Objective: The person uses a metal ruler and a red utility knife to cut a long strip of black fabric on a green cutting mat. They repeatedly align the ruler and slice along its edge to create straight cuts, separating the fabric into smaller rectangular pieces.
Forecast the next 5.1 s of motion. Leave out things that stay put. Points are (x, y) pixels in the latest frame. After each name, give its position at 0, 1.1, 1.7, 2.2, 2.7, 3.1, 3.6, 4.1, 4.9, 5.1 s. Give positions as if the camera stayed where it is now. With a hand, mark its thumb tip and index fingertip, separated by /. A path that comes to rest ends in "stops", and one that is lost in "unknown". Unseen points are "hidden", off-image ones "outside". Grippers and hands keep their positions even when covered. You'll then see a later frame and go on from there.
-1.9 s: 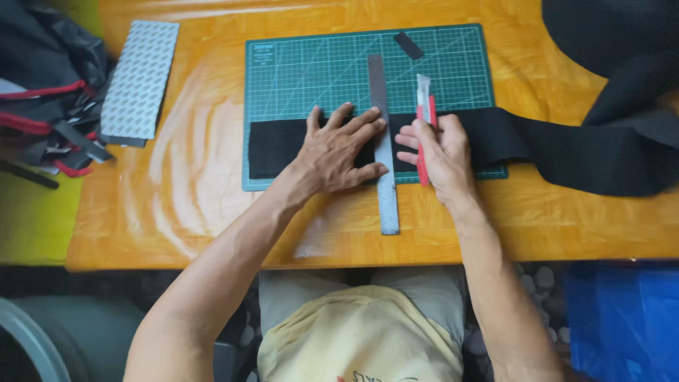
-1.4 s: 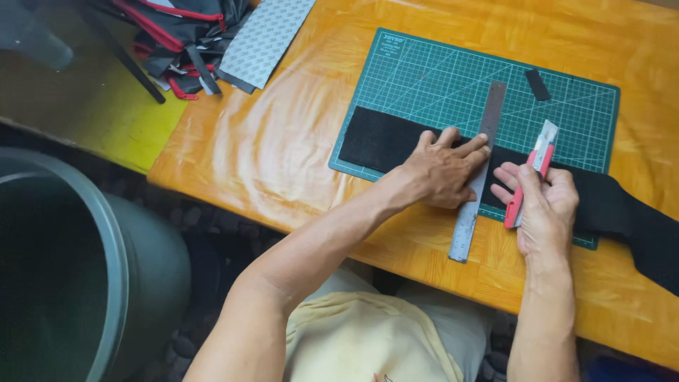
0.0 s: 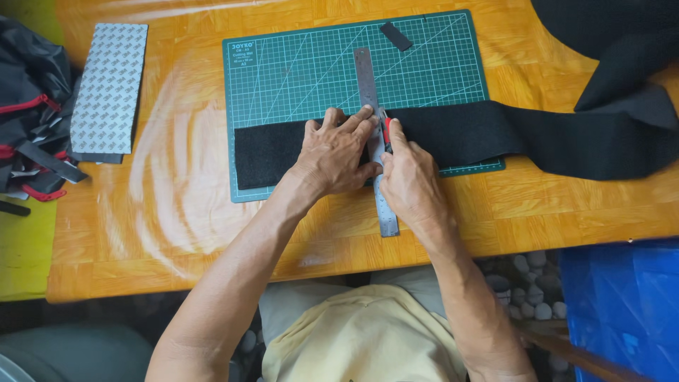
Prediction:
red utility knife: (387, 135) (385, 135) (387, 136) (385, 135) (386, 141) (389, 159) (393, 184) (395, 202) (385, 140) (384, 138)
right hand: (386, 152)/(393, 120) (380, 158)/(388, 121) (381, 159)/(392, 122) (382, 159)/(387, 120) (383, 166)/(388, 127) (389, 190)/(391, 148) (390, 218)/(398, 173) (400, 236)/(396, 188) (382, 153)/(387, 117) (382, 152)/(385, 116)

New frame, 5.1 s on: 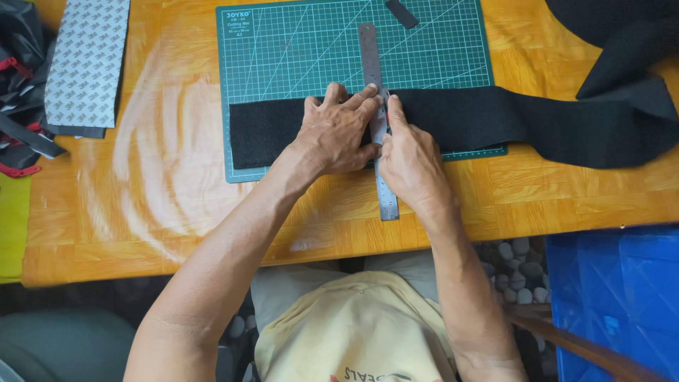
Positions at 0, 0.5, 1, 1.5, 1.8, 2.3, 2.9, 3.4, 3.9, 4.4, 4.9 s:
red utility knife: (388, 119) (390, 130) (396, 169) (453, 119) (414, 80) (414, 91) (470, 55) (482, 126) (454, 144) (437, 133) (401, 122)
long black fabric strip: (464, 120) (464, 120) (464, 120) (464, 120) (471, 119) (467, 146) (476, 135) stops
right hand: (386, 133)/(389, 96) (388, 156)/(391, 112) (395, 210)/(397, 155) (433, 150)/(444, 136) (416, 105)/(426, 87) (413, 113)/(428, 102) (446, 68)/(473, 70) (482, 128)/(473, 94) (456, 152)/(442, 134) (433, 149)/(447, 115) (397, 134)/(407, 104)

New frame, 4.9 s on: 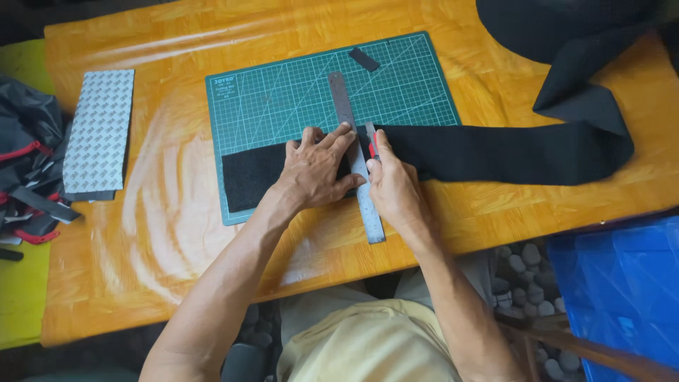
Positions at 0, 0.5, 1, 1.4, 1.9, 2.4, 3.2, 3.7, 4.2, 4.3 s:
red utility knife: (375, 151) (363, 149) (361, 153) (361, 153) (367, 170) (373, 189) (381, 187) (364, 147) (362, 152) (365, 162)
right hand: (372, 162)/(378, 134) (362, 162)/(366, 131) (361, 174)/(365, 131) (364, 178)/(364, 136) (375, 194)/(371, 152) (384, 217)/(375, 173) (384, 210)/(380, 167) (363, 159)/(366, 129) (361, 166)/(363, 132) (364, 183)/(365, 146)

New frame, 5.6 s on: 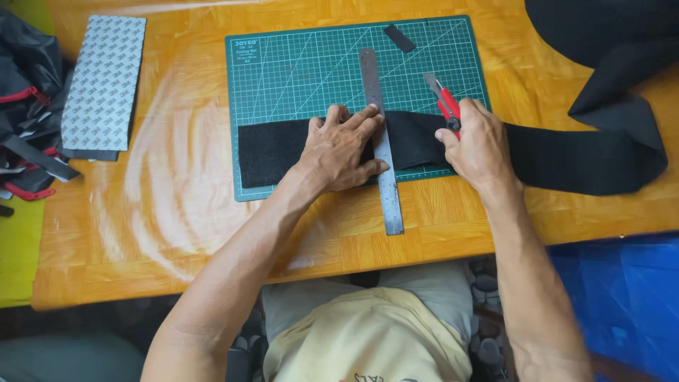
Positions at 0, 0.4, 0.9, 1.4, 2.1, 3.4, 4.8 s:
red utility knife: (449, 107) (442, 115) (462, 90) (404, 140) (387, 136) (427, 171) (389, 136)
right hand: (440, 133)/(454, 110) (439, 143)/(448, 129) (452, 122)/(472, 99) (398, 160)/(408, 116) (389, 166)/(391, 119) (418, 199)/(438, 151) (387, 152)/(387, 115)

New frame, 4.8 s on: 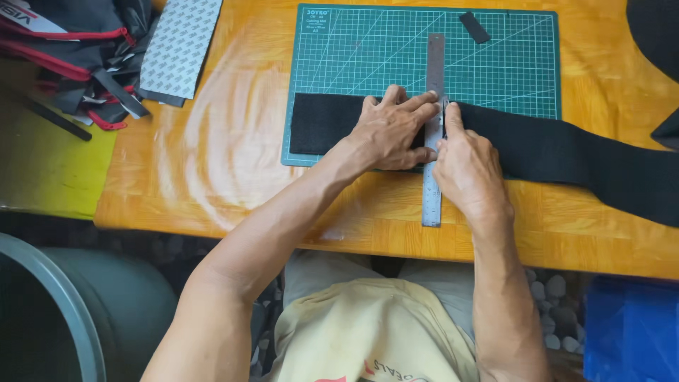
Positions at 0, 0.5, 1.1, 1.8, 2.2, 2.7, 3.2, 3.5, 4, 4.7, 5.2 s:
red utility knife: (448, 125) (450, 150) (451, 190) (514, 104) (501, 123) (517, 69) (473, 161) (469, 170) (453, 127) (445, 127) (447, 146)
long black fabric strip: (524, 146) (524, 146) (524, 146) (530, 158) (517, 173) (534, 125) (532, 135) stops
right hand: (442, 141)/(450, 104) (446, 173)/(454, 134) (447, 217)/(454, 175) (503, 136)/(522, 122) (495, 151)/(508, 135) (525, 102)/(527, 91) (467, 173)/(494, 133) (463, 193)/(482, 155) (448, 148)/(462, 112) (440, 156)/(452, 110) (443, 182)/(451, 134)

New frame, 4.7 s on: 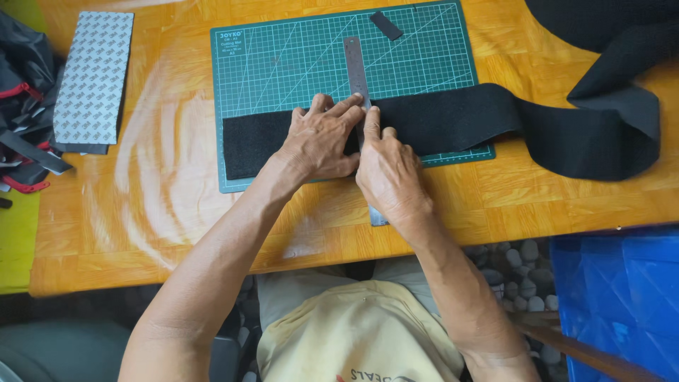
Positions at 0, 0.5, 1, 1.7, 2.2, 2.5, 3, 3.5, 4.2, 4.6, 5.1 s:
red utility knife: (370, 127) (376, 145) (384, 174) (403, 135) (375, 127) (374, 136) (386, 182) (394, 126) (379, 154) (389, 186) (395, 124)
right hand: (372, 156)/(374, 110) (380, 181)/(378, 133) (391, 213)/(386, 163) (406, 161)/(410, 119) (375, 147)/(378, 108) (377, 163)/(375, 124) (396, 223)/(387, 173) (395, 145)/(400, 108) (379, 183)/(380, 142) (399, 225)/(390, 175) (394, 147)/(400, 108)

